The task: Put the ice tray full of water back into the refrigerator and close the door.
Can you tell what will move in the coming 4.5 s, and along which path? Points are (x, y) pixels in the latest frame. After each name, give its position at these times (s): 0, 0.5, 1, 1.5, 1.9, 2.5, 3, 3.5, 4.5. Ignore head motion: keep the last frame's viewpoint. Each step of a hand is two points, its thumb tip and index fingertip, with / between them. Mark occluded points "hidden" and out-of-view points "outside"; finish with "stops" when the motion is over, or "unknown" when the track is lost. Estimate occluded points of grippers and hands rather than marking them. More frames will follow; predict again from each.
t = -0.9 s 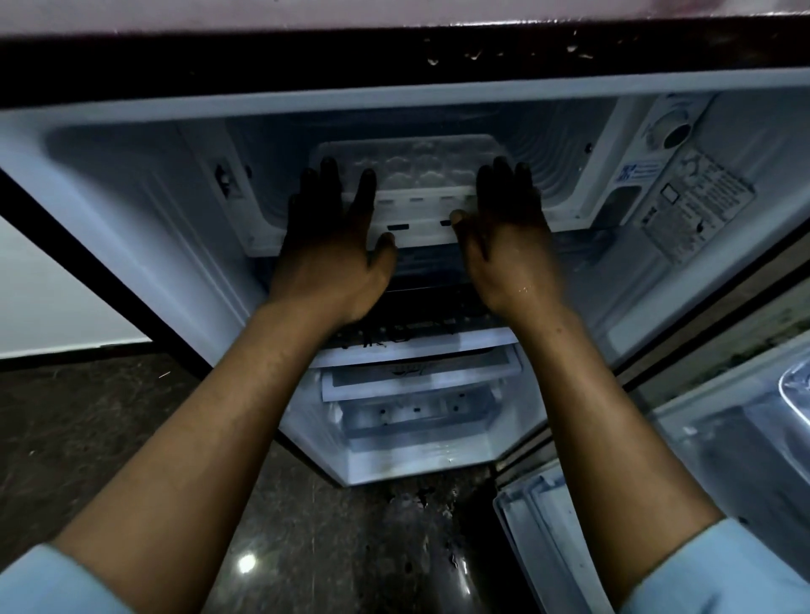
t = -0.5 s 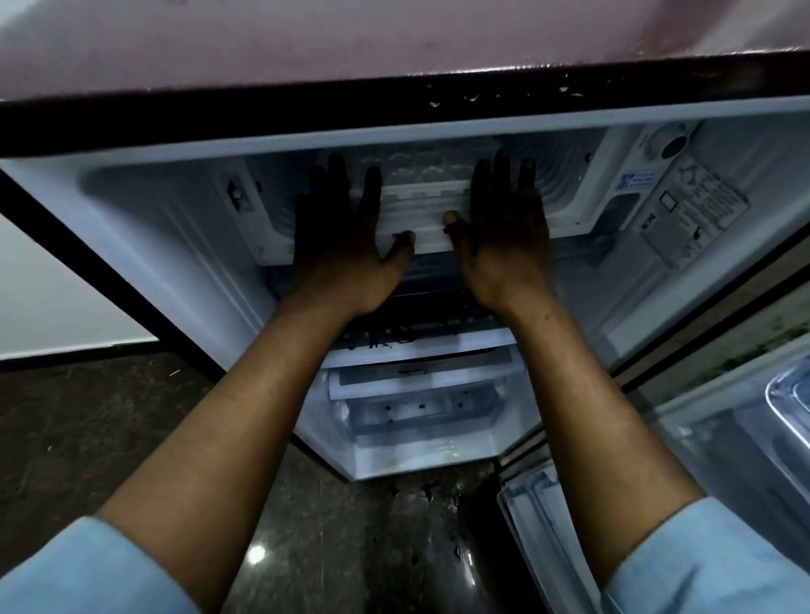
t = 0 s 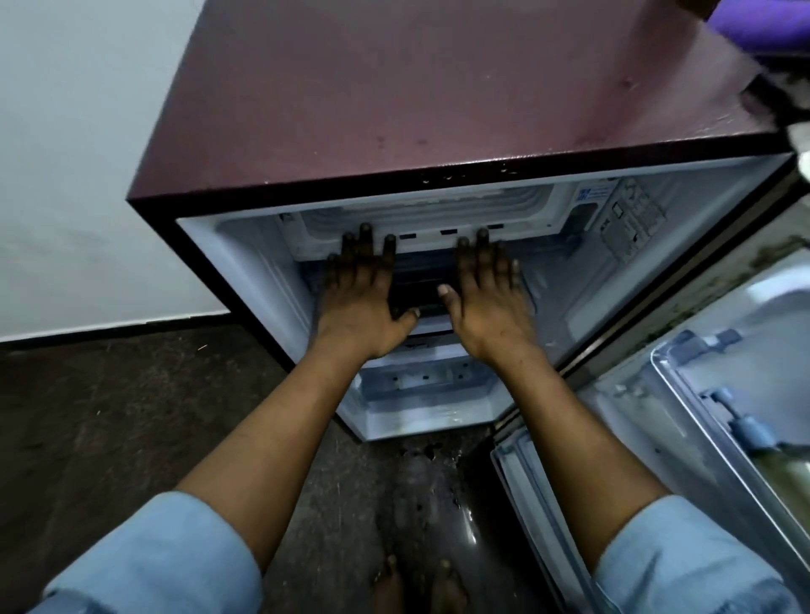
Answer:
maroon refrigerator door: (696, 437) (696, 437) (696, 437) (696, 437) (696, 437) outside outside hidden hidden
left hand: (418, 308)/(387, 235) (441, 424)/(423, 328) (590, 532)/(614, 411) outside unknown
right hand: (447, 285)/(469, 240) (484, 410)/(542, 334) outside outside unknown

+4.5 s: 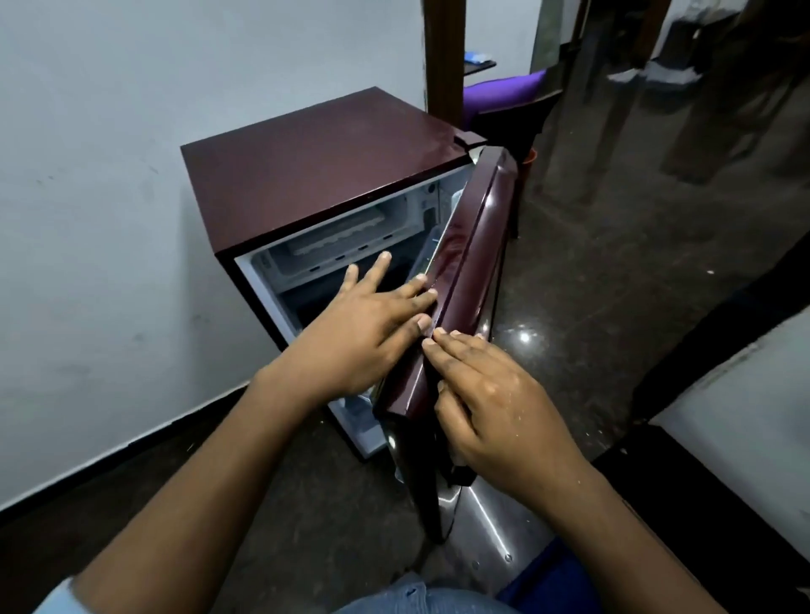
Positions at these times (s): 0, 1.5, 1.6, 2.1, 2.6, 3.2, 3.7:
maroon refrigerator door: (456, 323) (384, 289) (387, 290) (385, 281) (370, 273) (359, 273) (348, 268)
left hand: (426, 312)/(436, 287) (247, 208)/(264, 194) (257, 206)/(274, 186) (278, 210)/(293, 188) stops
right hand: (446, 386)/(429, 343) (328, 342)/(309, 376) (330, 342)/(307, 369) (335, 337)/(318, 373) (304, 311)/(284, 349) (300, 302)/(305, 320) (245, 276)/(264, 232)

